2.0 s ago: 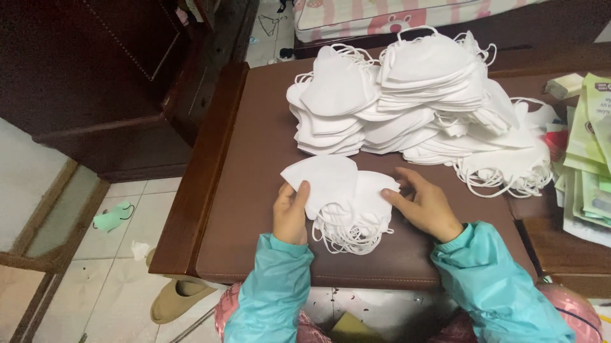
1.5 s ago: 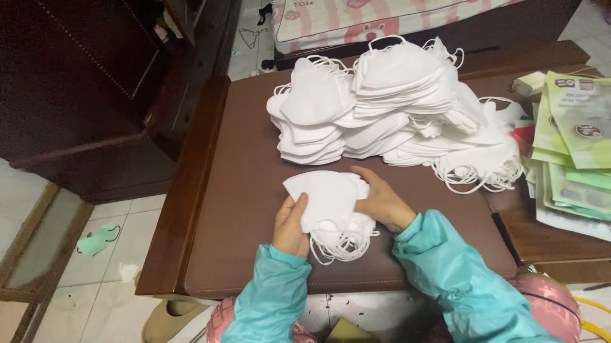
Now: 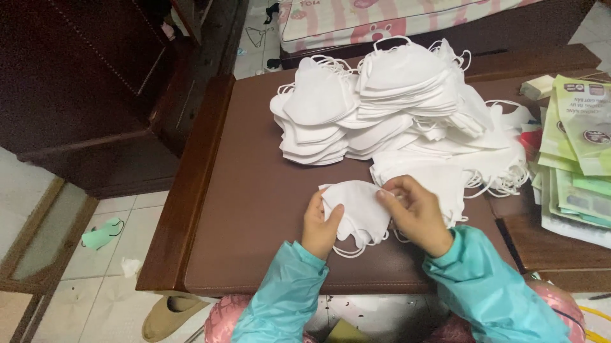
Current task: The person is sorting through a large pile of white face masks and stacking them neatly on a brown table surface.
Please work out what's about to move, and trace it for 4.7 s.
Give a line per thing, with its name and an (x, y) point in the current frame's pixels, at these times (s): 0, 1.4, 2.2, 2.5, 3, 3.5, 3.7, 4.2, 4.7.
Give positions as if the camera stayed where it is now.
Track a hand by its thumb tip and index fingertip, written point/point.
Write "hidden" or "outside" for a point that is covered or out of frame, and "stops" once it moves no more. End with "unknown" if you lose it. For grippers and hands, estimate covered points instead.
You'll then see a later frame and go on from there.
stack of white face masks: (351, 212) (334, 210) (348, 210) (348, 211) (349, 211) (347, 211) (339, 211) (348, 211) (346, 210)
white face mask: hidden (383, 199) (352, 206) (352, 206) (352, 206) (349, 207) (339, 209) hidden hidden
white face mask: hidden hidden (419, 194) (419, 194) (422, 194) (415, 189) (387, 209) (349, 206) (348, 206)
left hand: (340, 205)/(333, 188) (320, 194)/(333, 189) (327, 201)/(331, 192) (327, 201)/(331, 192) (328, 201)/(332, 193) (328, 201)/(332, 193) (322, 195)/(335, 194) (323, 199)/(320, 191) (324, 200)/(328, 191)
right hand: (380, 195)/(384, 191) (414, 186)/(414, 178) (434, 190)/(446, 171) (448, 176)/(453, 172) (436, 198)/(443, 182) (435, 183)/(442, 183) (407, 201)/(407, 190) (432, 197)/(441, 173) (437, 178)/(440, 177)

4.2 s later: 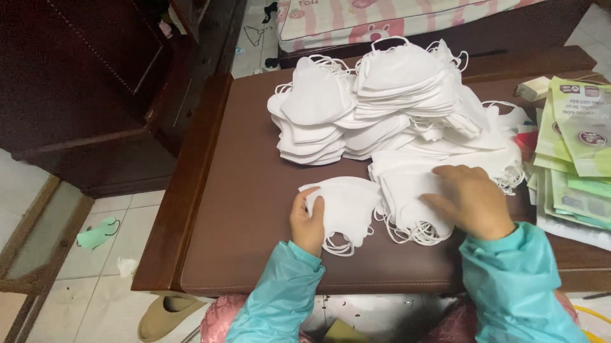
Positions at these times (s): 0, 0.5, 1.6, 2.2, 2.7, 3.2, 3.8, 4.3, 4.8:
white face mask: (414, 197) (415, 194) (361, 217) (342, 204) (345, 207) hidden hidden hidden hidden
white face mask: hidden hidden hidden (414, 192) (417, 194) (364, 210) (348, 206) (345, 204) hidden
white face mask: hidden hidden hidden hidden hidden hidden (410, 194) (409, 178) (351, 213)
left hand: (319, 198)/(316, 190) (320, 199)/(324, 190) (338, 201)/(332, 192) (322, 199)/(323, 191) (325, 202)/(328, 195) (332, 202)/(334, 200) (328, 204)/(312, 179) (326, 203)/(330, 194) (337, 203)/(337, 202)
right hand: (427, 196)/(436, 172) (432, 177)/(435, 177) (383, 214)/(383, 197) (425, 196)/(441, 166) (436, 184)/(449, 173) (380, 196)/(387, 190) (427, 190)/(436, 172) (435, 173)/(445, 168) (369, 204)/(373, 193)

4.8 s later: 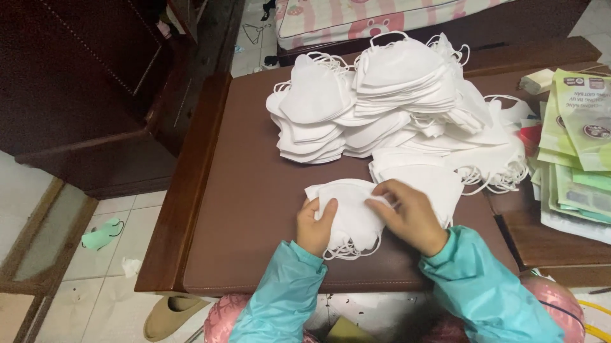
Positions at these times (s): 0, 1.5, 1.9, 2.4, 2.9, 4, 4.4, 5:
white face mask: hidden (411, 193) (411, 193) (412, 195) (386, 210) (350, 199) hidden hidden
white face mask: hidden hidden hidden hidden hidden (414, 194) (374, 204) (351, 205)
left hand: (336, 201)/(337, 201) (328, 204)/(332, 185) (326, 202)/(333, 191) (329, 202)/(332, 190) (322, 193)/(334, 190) (325, 192)/(328, 188) (330, 194)/(335, 188) (327, 200)/(306, 174)
right hand: (370, 202)/(373, 191) (417, 181)/(424, 164) (435, 175)/(436, 171) (426, 189)/(429, 179) (393, 196)/(393, 190) (430, 190)/(442, 188) (384, 199)/(387, 188) (433, 190)/(440, 170)

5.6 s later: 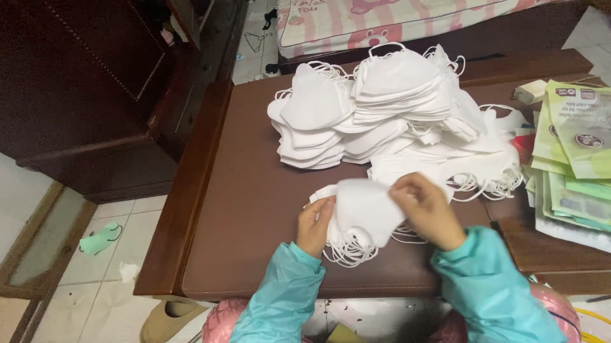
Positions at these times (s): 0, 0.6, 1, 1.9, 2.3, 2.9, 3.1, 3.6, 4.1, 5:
white face mask: (368, 210) (355, 209) hidden hidden hidden hidden hidden hidden hidden hidden
white face mask: hidden (412, 197) (396, 192) (355, 212) hidden hidden hidden hidden hidden hidden
white face mask: hidden hidden hidden (411, 187) (392, 186) (358, 212) (357, 211) hidden hidden hidden
white face mask: hidden hidden hidden hidden hidden (404, 187) (405, 188) (392, 192) (359, 212) hidden
white face mask: hidden hidden hidden hidden hidden hidden hidden hidden (404, 186) (365, 206)
right hand: (392, 194)/(393, 186) (431, 193)/(439, 179) (420, 181)/(420, 175) (430, 182)/(438, 172) (411, 181)/(419, 174) (424, 187)/(435, 167) (429, 183)/(435, 174) (424, 175)/(424, 171) (424, 187)/(435, 165) (395, 189)/(398, 183)

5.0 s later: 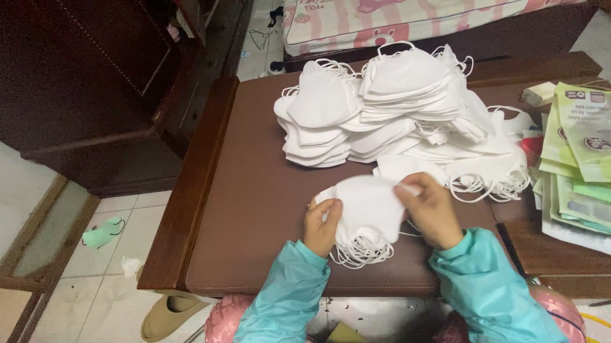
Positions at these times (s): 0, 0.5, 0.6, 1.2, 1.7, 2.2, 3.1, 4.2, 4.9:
white face mask: hidden (406, 183) (408, 181) (367, 212) (364, 210) hidden hidden hidden hidden
white face mask: hidden hidden hidden hidden (407, 185) (379, 199) (363, 211) hidden hidden
white face mask: hidden hidden hidden hidden hidden hidden (407, 186) (364, 209) (347, 199)
white face mask: hidden hidden hidden hidden hidden hidden hidden (407, 194) (391, 182)
left hand: (339, 201)/(344, 201) (345, 203)/(343, 203) (345, 203)/(343, 202) (343, 203)/(343, 205) (345, 208)/(327, 182) (338, 202)/(345, 202) stops
right hand: (400, 189)/(403, 183) (424, 186)/(437, 162) (432, 176)/(435, 169) (388, 200)/(390, 189) (426, 180)/(434, 161) (411, 185)/(411, 181) (426, 182)/(430, 174) (420, 195)/(436, 173) (414, 182)/(417, 176)

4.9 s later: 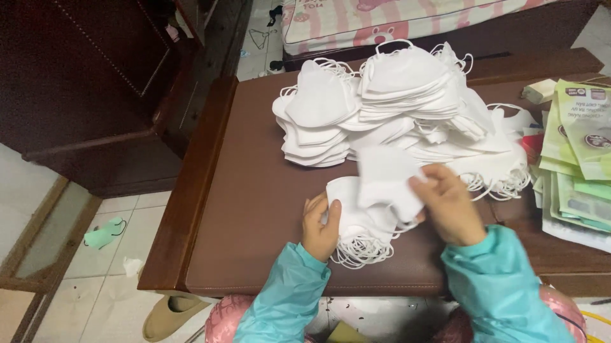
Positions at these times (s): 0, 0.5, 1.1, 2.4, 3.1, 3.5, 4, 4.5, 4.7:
stack of white face masks: (361, 221) (371, 221) (395, 206) (420, 182) stops
white face mask: (390, 181) (331, 188) (344, 192) (360, 205) (354, 205) (355, 206) (354, 211) (352, 213) (350, 215)
left hand: (338, 201)/(344, 206) (314, 199)/(310, 191) (320, 192)/(324, 186) (334, 205)/(338, 205) (327, 194)/(336, 197) (325, 193)/(337, 196) (327, 196)/(336, 198) stops
right hand: (413, 180)/(415, 174) (389, 198)/(403, 177) (391, 204)/(415, 160) (393, 192)/(394, 181) (385, 205)/(391, 183) (390, 201)/(394, 196) (383, 213)/(386, 197) (380, 216)/(383, 203) (375, 222)/(376, 205)

